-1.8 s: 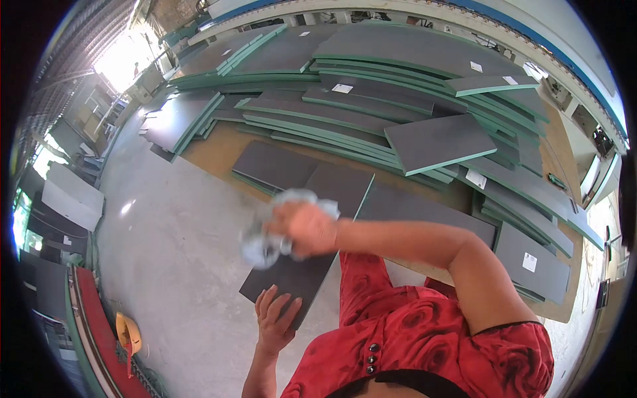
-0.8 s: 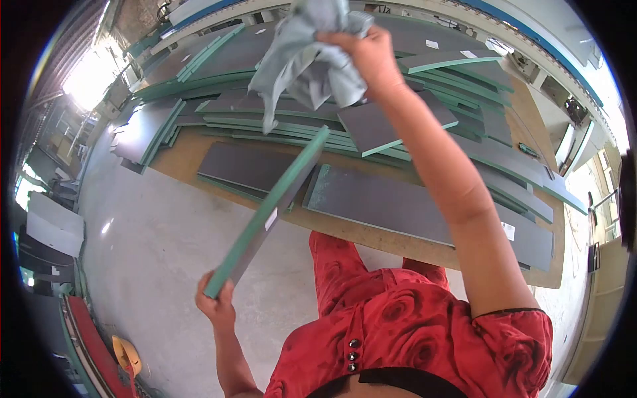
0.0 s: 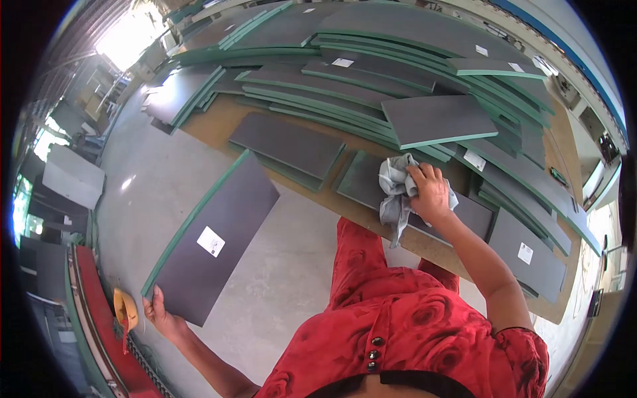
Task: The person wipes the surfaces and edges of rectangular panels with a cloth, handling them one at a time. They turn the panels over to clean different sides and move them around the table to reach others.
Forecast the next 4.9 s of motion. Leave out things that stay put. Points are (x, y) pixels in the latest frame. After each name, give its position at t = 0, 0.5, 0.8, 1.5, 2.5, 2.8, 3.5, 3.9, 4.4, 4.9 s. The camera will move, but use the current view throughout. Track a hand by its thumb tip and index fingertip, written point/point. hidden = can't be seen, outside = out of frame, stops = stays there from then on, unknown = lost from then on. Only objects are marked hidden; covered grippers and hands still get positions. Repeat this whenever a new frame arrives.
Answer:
light grey cloth: (403, 191) (291, 228) (308, 183) (328, 173) (337, 188) stops
dark grey panel with green edges: (214, 237) (252, 283) (264, 295) (282, 291) (283, 287) (284, 288) (290, 291) (286, 285) (286, 309) (291, 311)
left hand: (158, 288)/(154, 282) (229, 287)/(228, 287) (250, 294)/(248, 296) (275, 291)/(270, 293) (280, 297)/(277, 296) (285, 302)/(281, 300) (294, 302)/(292, 302) (289, 293)/(287, 292) (279, 301)/(277, 299) (286, 303)/(285, 301)
right hand: (416, 194)/(409, 169) (306, 229)/(283, 219) (317, 188)/(314, 168) (335, 184)/(320, 166) (359, 191)/(346, 168) stops

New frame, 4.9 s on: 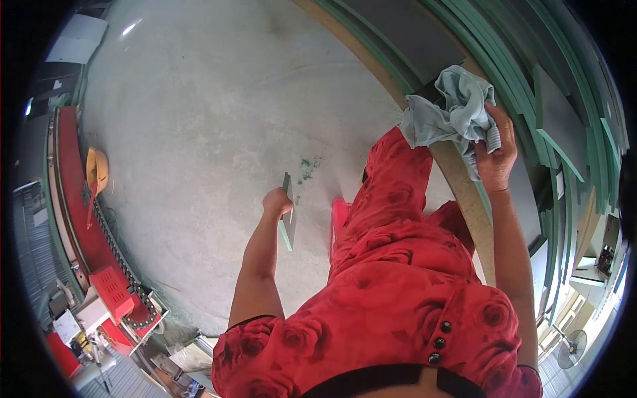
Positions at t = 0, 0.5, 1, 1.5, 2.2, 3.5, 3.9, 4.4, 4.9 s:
light grey cloth: (453, 114) (453, 115) (453, 116) (452, 114) (454, 117) (374, 112) (390, 151) (480, 183) (486, 177)
dark grey panel with green edges: (288, 214) (284, 219) (288, 214) (278, 214) (292, 221) (224, 219) (220, 178) (239, 185) (280, 200)
left hand: (285, 202)/(284, 198) (275, 213)/(273, 208) (277, 212)/(275, 206) (260, 226)/(257, 214) (280, 229)/(274, 223) (154, 296)/(141, 286) (143, 278)/(127, 257) (222, 196)/(217, 192) (263, 201)/(257, 197)
right hand: (477, 136)/(487, 105) (481, 137)/(487, 105) (480, 140)/(486, 106) (480, 137)/(487, 106) (481, 136)/(490, 107) (383, 107)/(378, 88) (398, 149)/(381, 110) (495, 196)/(500, 158) (507, 183)/(506, 164)

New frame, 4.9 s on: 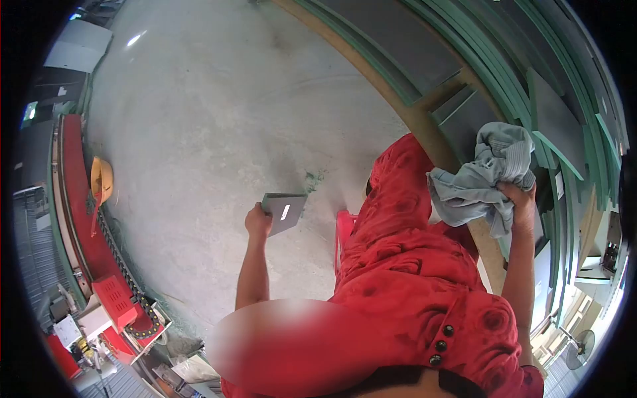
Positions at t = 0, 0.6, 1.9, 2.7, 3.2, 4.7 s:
light grey cloth: (485, 181) (483, 180) (484, 181) (457, 214) (484, 236) (497, 276)
dark grey panel with green edges: (285, 212) (292, 214) (273, 233) (270, 180) (367, 200) (509, 197)
left hand: (268, 213)/(263, 209) (280, 232)/(279, 226) (254, 250)/(249, 247) (203, 278)/(186, 270) (186, 278)/(152, 240) (468, 115)/(443, 84)
right hand: (505, 186)/(504, 167) (503, 184)/(501, 165) (506, 185)/(503, 165) (468, 234)/(458, 159) (493, 259)/(500, 167) (498, 291)/(519, 267)

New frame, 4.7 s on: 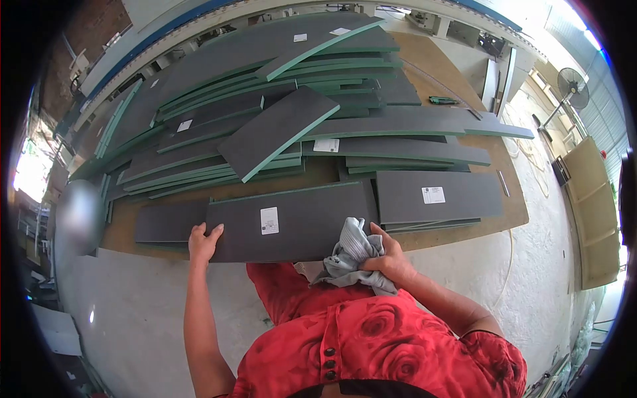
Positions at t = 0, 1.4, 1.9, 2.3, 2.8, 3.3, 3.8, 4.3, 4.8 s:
light grey cloth: (353, 259) (371, 230) (375, 231) (373, 233) (372, 234) (370, 236) (370, 236) (384, 257) (380, 257)
left hand: (221, 227)/(206, 226) (219, 212)/(202, 217) stops
right hand: (365, 265)/(373, 225) (369, 220)/(363, 179) (373, 221)/(369, 182) (372, 224)/(367, 184) (372, 225)/(369, 183) (370, 228)/(367, 182) (367, 224)/(371, 177) (387, 257)/(395, 203) (387, 256)/(393, 202)

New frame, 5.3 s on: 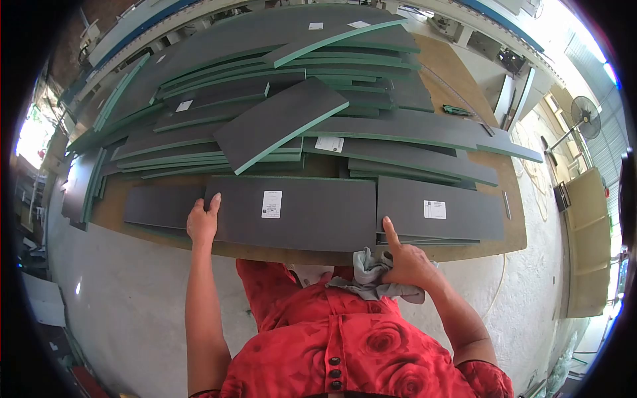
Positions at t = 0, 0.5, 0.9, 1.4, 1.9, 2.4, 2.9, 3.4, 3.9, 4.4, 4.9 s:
light grey cloth: (372, 279) (376, 280) (375, 281) (368, 276) (362, 273) (363, 270) (355, 274) (362, 273) (361, 272) (359, 275) (356, 275)
dark grey panel with green edges: (163, 205) (163, 205) (163, 205) (163, 205) (163, 205) (158, 209) (155, 207) (152, 219) (158, 223) (156, 225) (154, 227)
left hand: (219, 196)/(200, 201) (219, 195)/(200, 201) (215, 196)/(206, 206) (179, 221)/(178, 220) (170, 227)/(179, 230) (171, 221)/(174, 224) (203, 198)/(186, 178) (198, 222)/(180, 203) (169, 248)/(172, 253) (170, 243)/(178, 244) (165, 245)/(171, 245)
right hand: (388, 279)/(393, 218) (389, 285)/(391, 225) (388, 283)/(392, 223) (390, 284)/(390, 225) (386, 286)/(388, 224) (385, 287)/(389, 225) (370, 289)/(384, 226) (385, 285)/(389, 224) (387, 288)/(390, 225) (384, 287)/(386, 226) (380, 292)/(385, 226)

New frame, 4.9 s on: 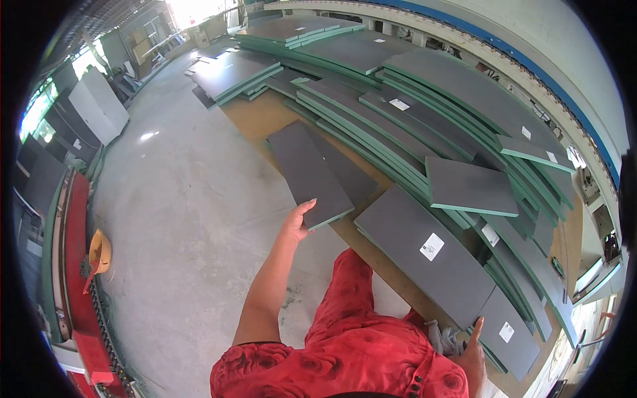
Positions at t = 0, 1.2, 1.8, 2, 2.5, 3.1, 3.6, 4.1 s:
light grey cloth: (444, 338) (493, 335) (411, 244) (335, 225) (272, 269) (264, 201) (245, 300) (293, 233)
dark grey panel with green edges: (310, 173) (294, 173) (277, 201) (277, 198) (267, 241) (243, 290) (243, 267) (246, 286)
left hand: (315, 198)/(315, 202) (285, 199)/(287, 197) (252, 234)/(269, 226) (252, 246)/(266, 234) (243, 278)/(248, 260) (221, 342)/(232, 324) (235, 312)/(240, 292) (223, 328)/(233, 313)
right hand: (449, 360)/(488, 319) (499, 349)/(508, 312) (416, 248)/(415, 225) (337, 235)/(343, 203) (267, 280)/(249, 253) (275, 208)/(274, 192) (254, 320)/(233, 305) (291, 234)/(291, 224)

